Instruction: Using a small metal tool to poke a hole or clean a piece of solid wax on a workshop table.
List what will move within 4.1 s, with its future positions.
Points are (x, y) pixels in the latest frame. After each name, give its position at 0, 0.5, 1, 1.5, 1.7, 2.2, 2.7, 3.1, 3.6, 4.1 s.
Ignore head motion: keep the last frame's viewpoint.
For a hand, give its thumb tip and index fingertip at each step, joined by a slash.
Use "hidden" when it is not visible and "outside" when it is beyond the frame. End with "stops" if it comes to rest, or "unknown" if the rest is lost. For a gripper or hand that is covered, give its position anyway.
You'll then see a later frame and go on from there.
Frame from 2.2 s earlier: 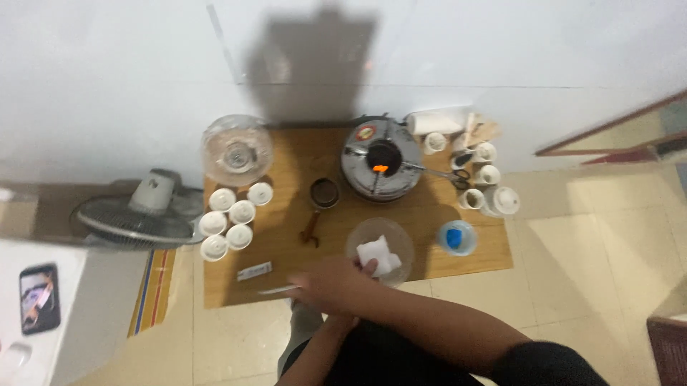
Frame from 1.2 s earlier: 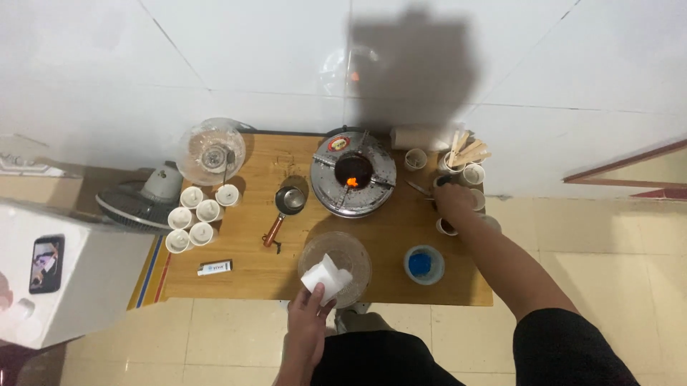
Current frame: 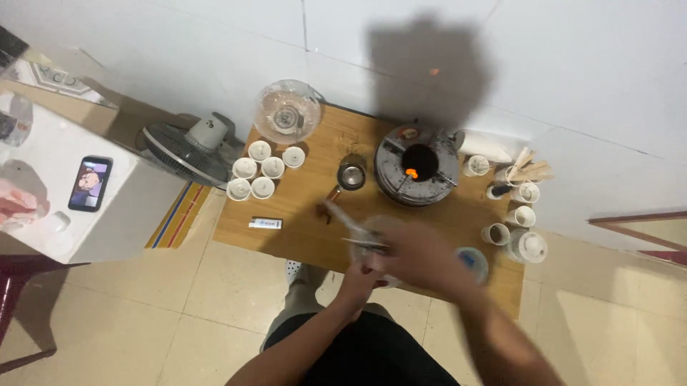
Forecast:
white wax block: (390, 254) (387, 254) (389, 249) (386, 243) (386, 243) (384, 247) (372, 235) (375, 240) (375, 241) (372, 228)
small metal utility knife: (346, 219) (280, 217) (287, 216) (463, 227) (445, 214) (438, 205) (409, 272) (444, 275) (446, 269) (376, 301)
black-handled scissors: (368, 246) (336, 229) (309, 215) (321, 232) stops
left hand: (382, 265)/(387, 257) (386, 254)/(379, 252) (389, 248)/(381, 248) (385, 243)/(379, 241) (386, 242)/(379, 241) (384, 246)/(377, 245) (371, 236)/(365, 233) (377, 242)/(367, 238) (377, 243)/(364, 240) (370, 231)/(368, 225)
right hand: (374, 260)/(393, 261) (293, 222)/(297, 230) (295, 220)/(293, 220) (459, 229)/(453, 231) (444, 223)/(437, 223) (436, 214)/(428, 216) (408, 279)/(398, 287) (445, 286)/(441, 293) (449, 279)/(447, 279) (383, 310)/(387, 321)

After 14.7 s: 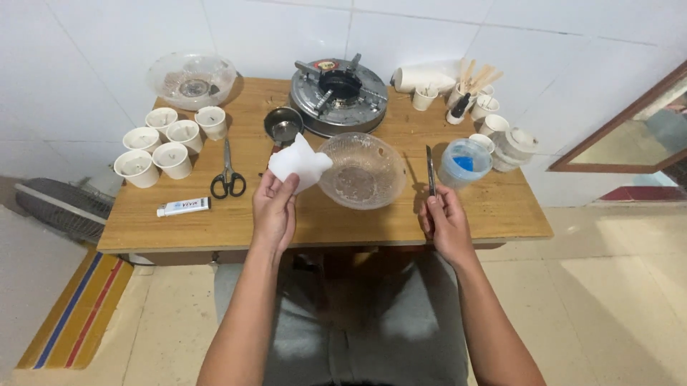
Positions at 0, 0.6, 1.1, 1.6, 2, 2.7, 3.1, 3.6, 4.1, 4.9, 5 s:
white wax block: (299, 164) (300, 163) (299, 162) (321, 137) (331, 138) (349, 125) (345, 133) (343, 140) (341, 147) stops
small metal utility knife: (430, 175) (430, 177) (436, 179) (400, 118) (400, 121) (391, 113) (391, 97) (374, 122) (372, 134) stops
left hand: (299, 173)/(285, 154) (306, 177)/(285, 155) (301, 171)/(287, 149) (322, 151)/(312, 129) (316, 124)/(316, 122) (345, 115)/(339, 127) (354, 138)/(337, 132) (341, 136)/(346, 147) (337, 145)/(349, 152) stops
right hand: (432, 197)/(423, 189) (431, 200)/(424, 193) (438, 192)/(424, 185) (410, 118)/(392, 128) (388, 122)/(382, 111) (368, 129)/(370, 118) (404, 103)/(371, 113) (387, 121)/(368, 119) (381, 138)/(366, 117) stops

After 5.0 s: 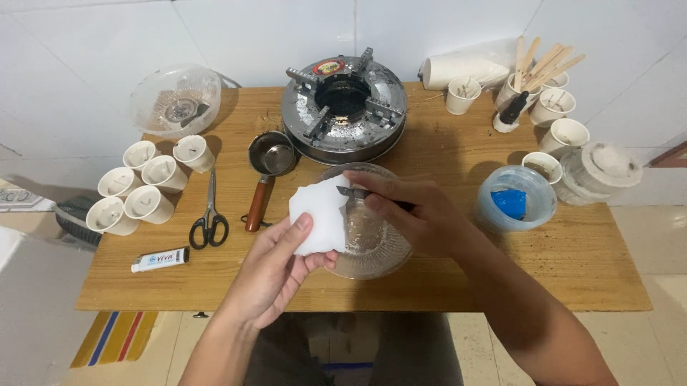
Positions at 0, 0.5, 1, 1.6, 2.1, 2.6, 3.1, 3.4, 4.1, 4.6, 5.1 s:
white wax block: (319, 216) (318, 215) (319, 217) (319, 218) (317, 218) (319, 224) (303, 216) (272, 196) (310, 119) (292, 120) (307, 129)
small metal utility knife: (365, 195) (366, 202) (367, 198) (366, 197) (365, 202) (367, 200) (375, 195) (374, 189) (381, 202) (397, 193) (412, 193)
left hand: (308, 218)/(334, 213) (306, 217)/(333, 215) (308, 220)/(334, 216) (309, 221)/(335, 215) (307, 221)/(333, 217) (306, 227)/(331, 223) (293, 220)/(318, 213) (260, 204)/(281, 196) (297, 115)/(305, 76) (264, 118)/(289, 96) (284, 123)/(311, 110)
right hand: (371, 201)/(351, 175) (371, 206)/(350, 170) (370, 203)/(349, 175) (371, 204)/(350, 176) (369, 208)/(348, 175) (370, 210)/(348, 183) (372, 201)/(351, 172) (384, 195)/(370, 180) (401, 210)/(398, 211) (433, 219)/(399, 186) (443, 219)/(406, 183)

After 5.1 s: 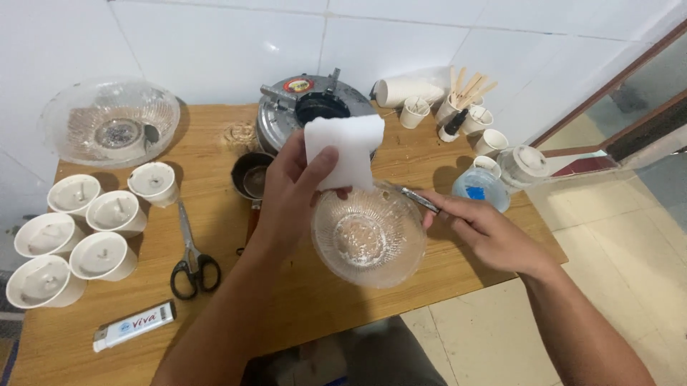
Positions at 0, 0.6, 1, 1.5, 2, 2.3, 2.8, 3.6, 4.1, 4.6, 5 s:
white wax block: (343, 150) (369, 185) (371, 179) (365, 188) (366, 191) (368, 193) stops
small metal utility knife: (423, 200) (424, 143) (429, 158) (404, 177) (405, 181) (405, 187) (410, 192) (411, 191) (405, 201) (403, 196) (402, 194)
left hand: (333, 146)/(334, 131) (351, 169)/(371, 173) (360, 175)/(373, 169) (355, 181)/(367, 169) (357, 175)/(369, 171) (359, 178)/(370, 171) (365, 181)/(371, 171) (368, 183)/(372, 172) (365, 178)/(370, 169) stops
right hand: (453, 219)/(417, 193) (438, 148)/(406, 147) (442, 162)/(403, 160) (411, 182)/(395, 181) (414, 181)/(394, 154) (408, 189)/(392, 154) (412, 194)/(390, 156) (413, 197)/(390, 170) (406, 206)/(386, 165) (405, 202)/(385, 168) (405, 198)/(385, 166)

